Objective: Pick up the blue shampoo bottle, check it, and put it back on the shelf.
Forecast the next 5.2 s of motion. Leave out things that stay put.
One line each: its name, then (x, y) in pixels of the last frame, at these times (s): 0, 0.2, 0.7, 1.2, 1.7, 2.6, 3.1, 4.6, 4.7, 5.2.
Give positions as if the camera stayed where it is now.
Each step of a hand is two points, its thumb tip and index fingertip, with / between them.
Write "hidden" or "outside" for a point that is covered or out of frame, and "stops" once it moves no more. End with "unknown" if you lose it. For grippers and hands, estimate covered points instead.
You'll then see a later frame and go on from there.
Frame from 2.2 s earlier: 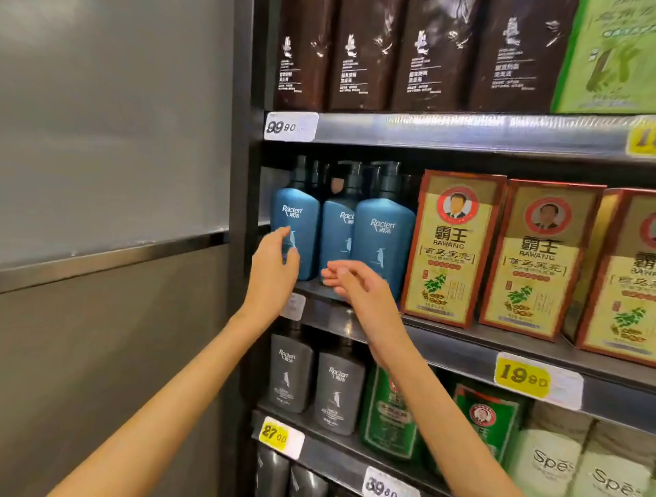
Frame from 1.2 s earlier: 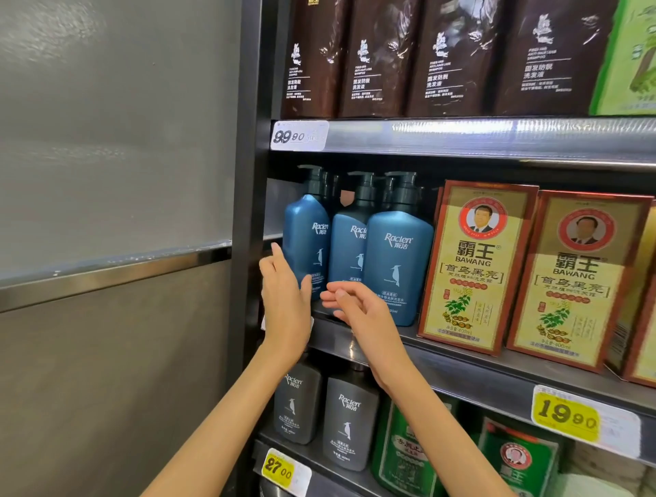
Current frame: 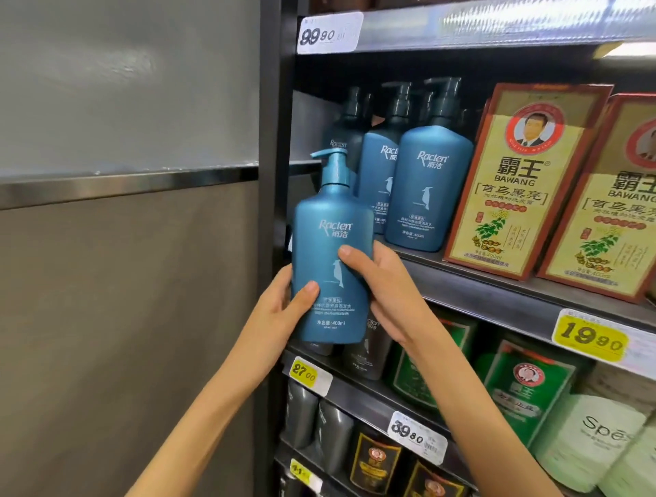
blue pump shampoo bottle: (332, 261) (332, 267) (326, 295) (300, 290) (302, 309) (292, 341) (315, 312) (330, 164) stops
left hand: (318, 286)/(321, 260) (346, 331)/(288, 261) (323, 349)/(337, 327) (333, 357)/(280, 295) (301, 343)/(297, 319) (285, 381)/(280, 342) (295, 345)/(295, 321) (317, 185)/(310, 161) (328, 192)/(302, 168) (340, 208)/(300, 170)
right hand: (335, 252)/(329, 240) (336, 266)/(338, 251) (338, 265)/(315, 266) (310, 262)/(316, 260) (309, 289)/(309, 285) (298, 374)/(292, 348) (311, 349)/(312, 320) (343, 210)/(355, 183) (345, 213)/(355, 188) (362, 217)/(358, 206)

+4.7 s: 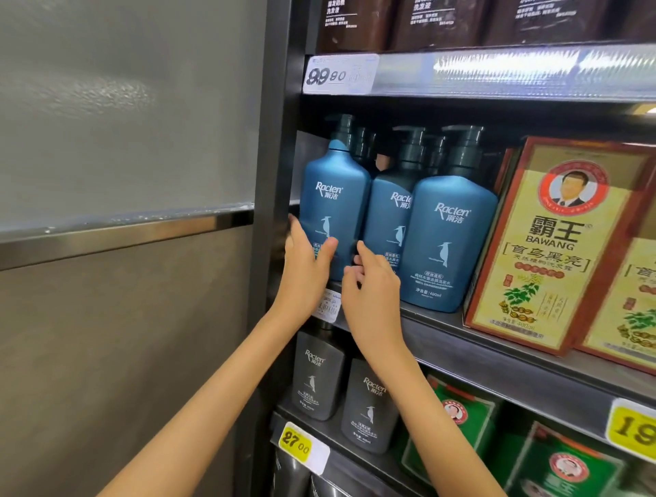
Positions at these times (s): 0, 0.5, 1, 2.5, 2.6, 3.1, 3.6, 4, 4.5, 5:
blue pump shampoo bottle: (390, 218) (390, 218) (390, 218) (387, 210) (387, 212) (374, 219) (358, 304) (322, 369) (325, 402) (298, 396)
left hand: (331, 239)/(302, 211) (343, 254)/(299, 211) (362, 222)/(357, 190) (396, 223)/(367, 211) (395, 228)/(367, 211) (382, 263)/(358, 252) (346, 355)/(346, 322) (351, 461)/(276, 365) (291, 484)/(333, 439) (327, 483)/(302, 387)
right hand: (351, 264)/(361, 235) (370, 271)/(365, 256) (391, 267)/(377, 255) (410, 272)/(399, 252) (411, 273)/(400, 253) (403, 270)/(395, 253) (390, 290)/(355, 271) (329, 363)/(328, 338) (337, 372)/(320, 355) (322, 372)/(304, 349)

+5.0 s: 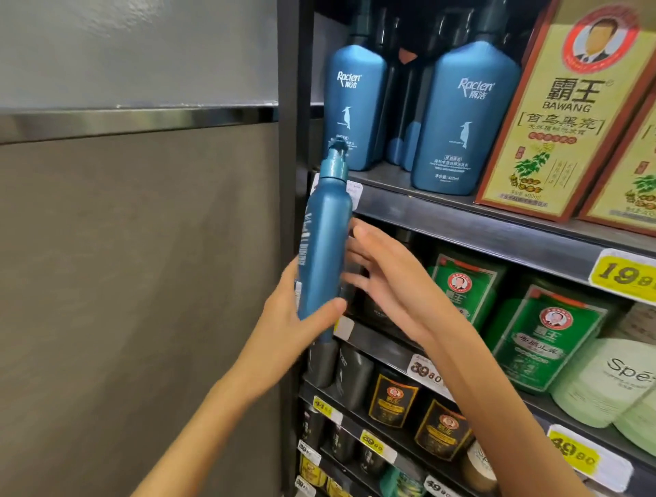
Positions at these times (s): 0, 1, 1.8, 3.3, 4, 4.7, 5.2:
blue pump shampoo bottle: (325, 251) (311, 299) (314, 307) (382, 108) (393, 108) (403, 109) (401, 109)
left hand: (348, 302)/(328, 250) (304, 345)/(300, 299) (305, 340)/(309, 311) (369, 137)/(358, 104) (384, 159)/(361, 109) (389, 155)/(365, 108) (338, 115)/(335, 119)
right hand: (344, 232)/(329, 223) (322, 331)/(323, 295) (325, 313)/(309, 312) (377, 162)/(410, 118) (386, 162)/(417, 127) (399, 161)/(428, 130) (403, 160)/(427, 136)

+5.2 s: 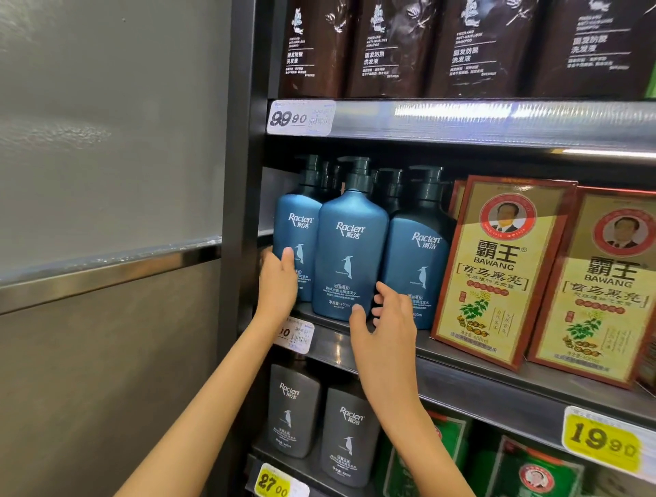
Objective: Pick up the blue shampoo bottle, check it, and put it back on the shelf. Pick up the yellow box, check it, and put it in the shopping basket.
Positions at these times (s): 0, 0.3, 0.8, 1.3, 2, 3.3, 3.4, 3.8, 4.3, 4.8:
yellow Bawang box with red edges: (500, 272) (500, 272) (500, 272) (500, 272) (500, 272) (500, 272) (495, 268) (506, 268) (512, 271) (528, 269)
left hand: (286, 247)/(283, 248) (275, 248)/(280, 242) (279, 248)/(264, 241) (272, 232)/(287, 243) (261, 231)/(273, 237) (427, 312)/(421, 270) (447, 316)/(439, 271) (475, 312)/(461, 273) (486, 315)/(465, 280) (502, 315)/(471, 271)
right hand: (356, 301)/(376, 275) (354, 302)/(374, 276) (353, 229)/(383, 189) (335, 236)/(372, 215) (338, 230)/(370, 205) (494, 300)/(555, 286) (489, 306)/(537, 290) (517, 314)/(542, 297) (511, 317)/(543, 304) (525, 312)/(548, 313)

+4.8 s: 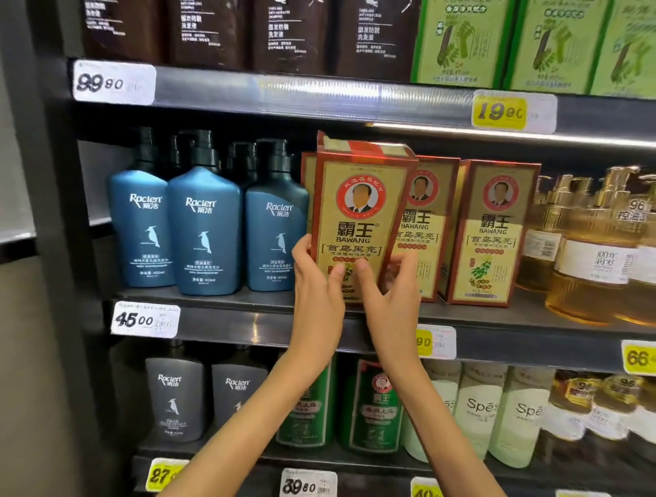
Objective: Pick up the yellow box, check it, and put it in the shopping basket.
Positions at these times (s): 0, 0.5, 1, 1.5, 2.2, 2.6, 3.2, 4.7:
yellow Bawang box with red edges: (357, 223) (433, 338) outside outside outside outside outside hidden
left hand: (342, 264)/(318, 232) (396, 344)/(383, 309) outside/(367, 461) outside outside outside outside unknown
right hand: (355, 258)/(373, 256) (426, 332)/(427, 287) outside/(410, 450) outside/(430, 472) outside outside outside unknown

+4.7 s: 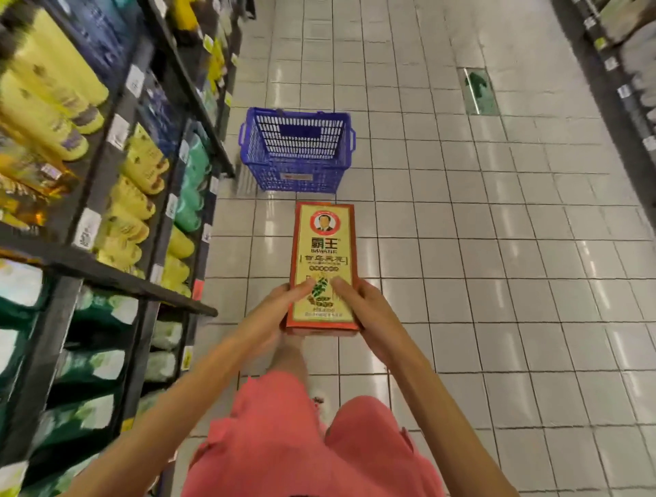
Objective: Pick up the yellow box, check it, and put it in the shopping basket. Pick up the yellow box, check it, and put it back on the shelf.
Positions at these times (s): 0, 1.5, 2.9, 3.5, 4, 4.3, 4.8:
yellow Bawang box with red edges: (324, 266) (307, 134) (307, 54) hidden hidden hidden hidden
left hand: (316, 281)/(325, 281) (302, 134)/(301, 142) (279, 53)/(275, 59) (307, 168)/(301, 179) (453, 452)/(438, 451) outside unknown
right hand: (330, 282)/(324, 278) (309, 134)/(312, 140) (301, 40)/(302, 48) (255, 140)/(264, 152) (359, 411)/(366, 411) outside outside

